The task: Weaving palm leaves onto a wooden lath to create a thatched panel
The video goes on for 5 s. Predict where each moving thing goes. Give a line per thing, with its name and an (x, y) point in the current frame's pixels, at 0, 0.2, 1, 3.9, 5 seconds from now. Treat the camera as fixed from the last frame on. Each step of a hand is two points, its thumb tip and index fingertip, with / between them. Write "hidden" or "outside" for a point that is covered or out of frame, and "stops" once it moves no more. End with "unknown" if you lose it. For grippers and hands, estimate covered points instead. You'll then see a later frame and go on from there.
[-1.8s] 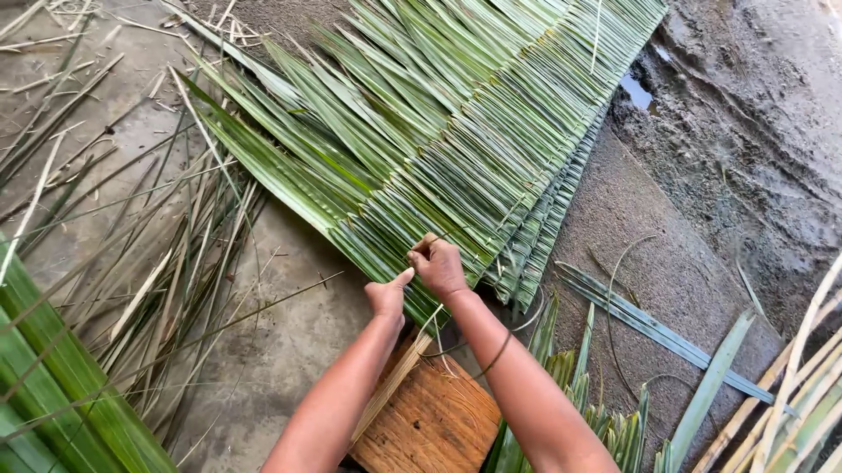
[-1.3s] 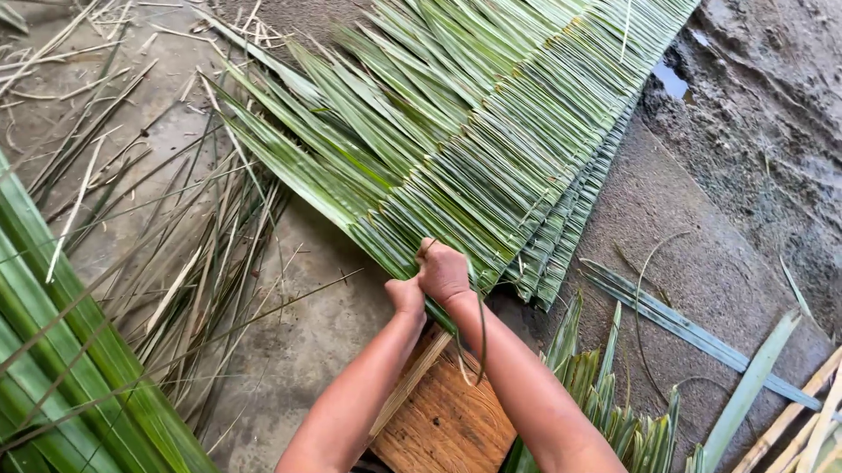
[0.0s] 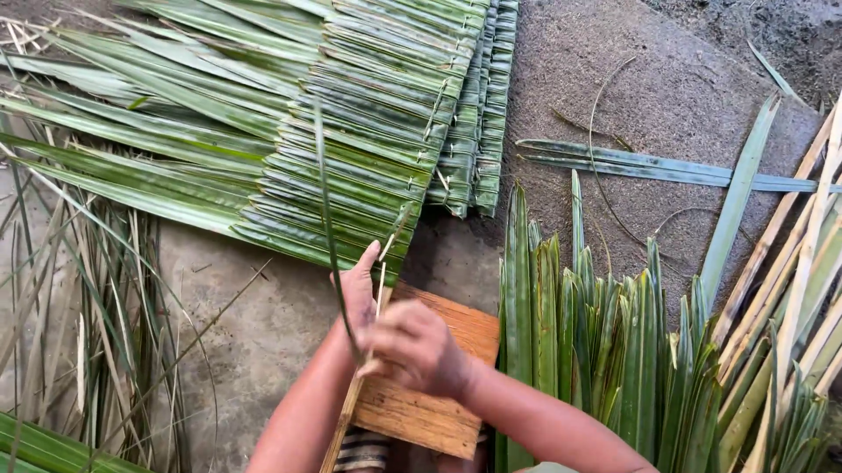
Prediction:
palm thatch panel on wooden lath: (368, 112) (371, 108) (375, 115) (336, 70) (598, 207)
thin stitching strip: (329, 236) (369, 142) (371, 292) (289, 305) (289, 305)
long green palm leaf: hidden hidden hidden (513, 408) (569, 392)
left hand: (380, 237)/(378, 257) (377, 244)/(370, 259) (376, 249)/(374, 277) (286, 421)/(260, 440) (504, 375)/(490, 359)
right hand: (361, 365)/(358, 339) (380, 291)/(375, 284) (317, 344)/(325, 354) (485, 409)/(480, 399) (555, 401)/(590, 384)

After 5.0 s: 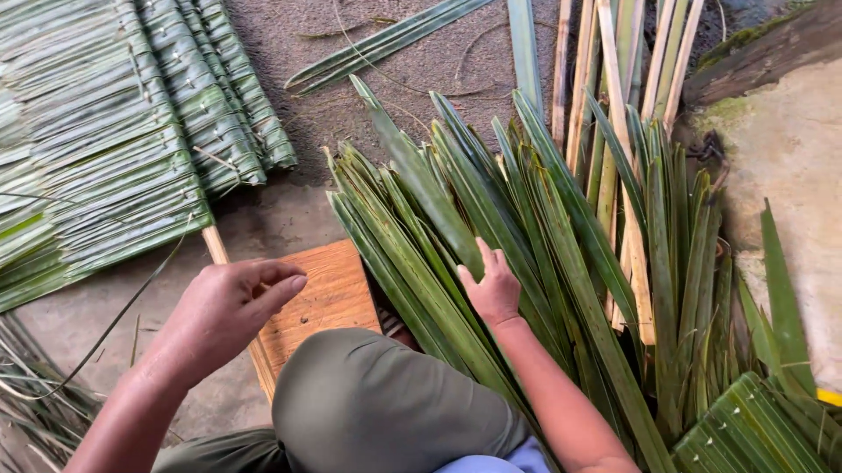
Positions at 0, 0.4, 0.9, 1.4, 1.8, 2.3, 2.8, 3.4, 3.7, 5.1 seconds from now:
long green palm leaf: (467, 256) (432, 309) (439, 271) (410, 265) (389, 268) (380, 271) (380, 277) stops
left hand: (295, 285)/(295, 280) (289, 290)/(289, 287) (319, 285)/(317, 279) (398, 241)/(387, 236) (353, 238)/(347, 234) (340, 246)/(337, 240) (341, 250)/(338, 244) (337, 251)/(332, 245) (339, 248)/(335, 242) (337, 255)/(335, 247)
right hand: (461, 271)/(479, 239) (454, 292)/(454, 283) (439, 263)/(440, 264) (421, 270)/(421, 267) (464, 275)/(471, 265) (506, 259)/(511, 237) (458, 261)/(467, 235) (501, 253)/(494, 229) (528, 239)/(516, 224) (497, 252)/(502, 228)

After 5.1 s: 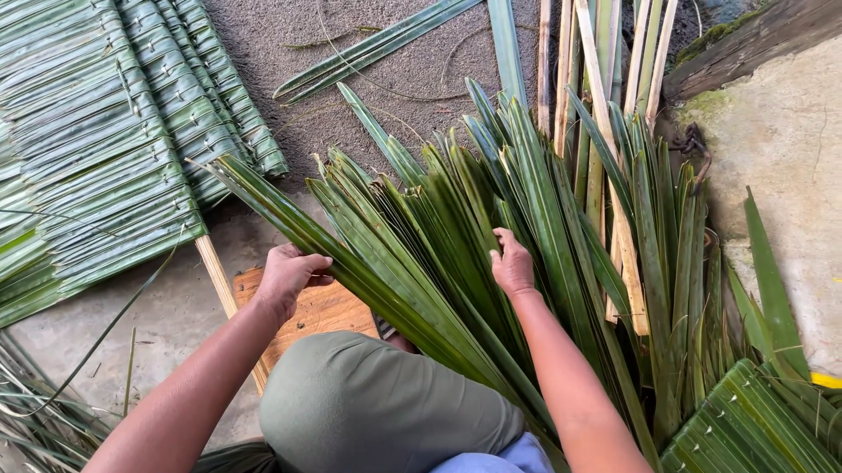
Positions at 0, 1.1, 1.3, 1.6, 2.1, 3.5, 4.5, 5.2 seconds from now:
long green palm leaf: (368, 282) (368, 283) (368, 281) (369, 282) (370, 287) (367, 268) (298, 218) (289, 224)
long green palm leaf: (493, 269) (488, 269) (490, 279) (520, 230) (496, 296) (388, 256) (307, 207) (298, 212)
left hand: (328, 263)/(326, 256) (330, 264)/(328, 258) (331, 263)/(329, 257) (331, 261)/(330, 254) (332, 264)/(330, 258) (357, 236)/(350, 228) (287, 201)/(269, 194) (276, 198)/(257, 198)
right hand: (490, 254)/(493, 230) (460, 247)/(467, 247) (463, 240)/(474, 232) (482, 169)/(489, 157) (415, 256)/(426, 227) (381, 264)/(390, 254) (307, 222)/(320, 208) (298, 228)/(311, 213)

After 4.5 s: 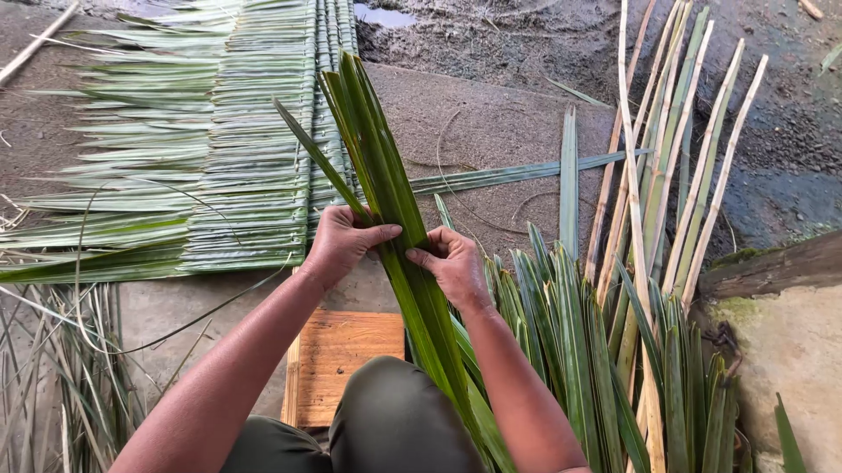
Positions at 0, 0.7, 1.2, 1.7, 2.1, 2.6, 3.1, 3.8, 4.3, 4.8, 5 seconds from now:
long green palm leaf: (401, 250) (396, 251) (220, 220) (351, 346) (347, 288) (352, 287) (347, 284) (345, 282) (329, 280) (338, 281) (328, 283)
long green palm leaf: (414, 243) (409, 244) (202, 201) (348, 338) (343, 278) (348, 278) (343, 275) (341, 273) (326, 272) (335, 274) (326, 277)
left hand: (403, 234)/(391, 225) (402, 228)/(387, 224) (251, 234)/(226, 225) (256, 365)/(249, 387) (262, 286)/(254, 297) (273, 286)/(267, 295) (285, 275)/(281, 286) (292, 270)/(285, 278) stops
right hand: (404, 255)/(417, 249) (397, 258)/(410, 250) (369, 281)/(374, 271) (344, 348)/(344, 342) (337, 289)/(339, 282) (343, 285)/(346, 280) (345, 283)/(346, 277) (343, 282)/(346, 277) (322, 284)/(325, 274) (304, 279)/(327, 280) (297, 276)/(312, 278)

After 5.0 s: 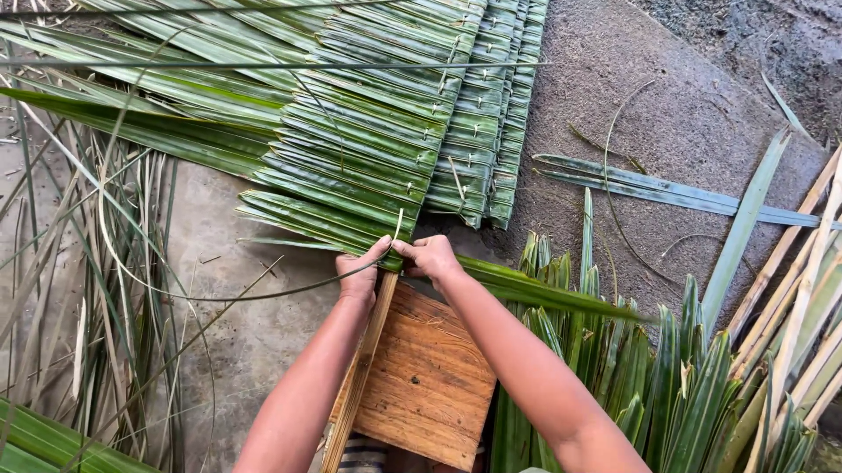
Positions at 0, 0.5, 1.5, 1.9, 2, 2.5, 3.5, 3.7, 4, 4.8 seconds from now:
long green palm leaf: (421, 265) (380, 245) (308, 227) (294, 233) (294, 233) (294, 233) (297, 229) (297, 226) (294, 228) (292, 212)
long green palm leaf: (421, 258) (380, 234) (311, 216) (303, 219) (304, 219) (303, 218) (306, 217) (304, 215) (303, 216) (300, 201)
left hand: (389, 238)/(376, 238) (376, 239)/(374, 270) (385, 238)/(376, 244) (392, 228)/(375, 254) (392, 230)/(379, 253) (392, 230)/(379, 251) (389, 226)/(378, 245) (389, 230)/(379, 245) (390, 222)/(381, 245) (394, 210)/(381, 237)
right hand: (392, 244)/(402, 249) (396, 238)/(397, 240) (392, 240)/(392, 239) (396, 236)/(395, 237) (397, 235)/(394, 236) (409, 233)/(407, 233) (400, 258)/(398, 260) (402, 254)/(399, 257) (404, 248)/(400, 254) (415, 219)/(412, 226)

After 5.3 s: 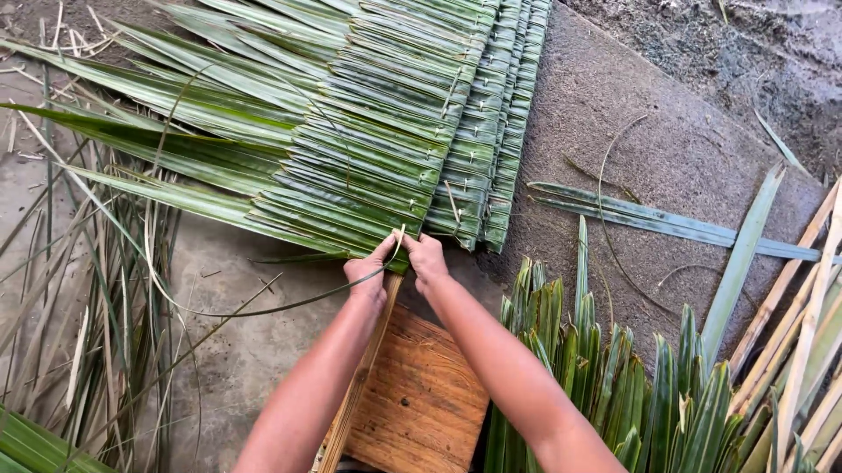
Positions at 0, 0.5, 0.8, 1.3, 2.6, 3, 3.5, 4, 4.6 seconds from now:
thin stitching strip: (191, 313) (191, 313) (191, 313) (197, 316) (222, 305) (221, 316) (225, 331) (198, 298) (221, 319)
right hand: (399, 232)/(402, 235) (399, 248)/(411, 257) (390, 206)/(389, 192) (343, 185)/(349, 182) (397, 228)/(398, 232) (397, 227)/(400, 232) (392, 228)/(399, 228) (414, 245)/(412, 234) (408, 249)/(403, 257)

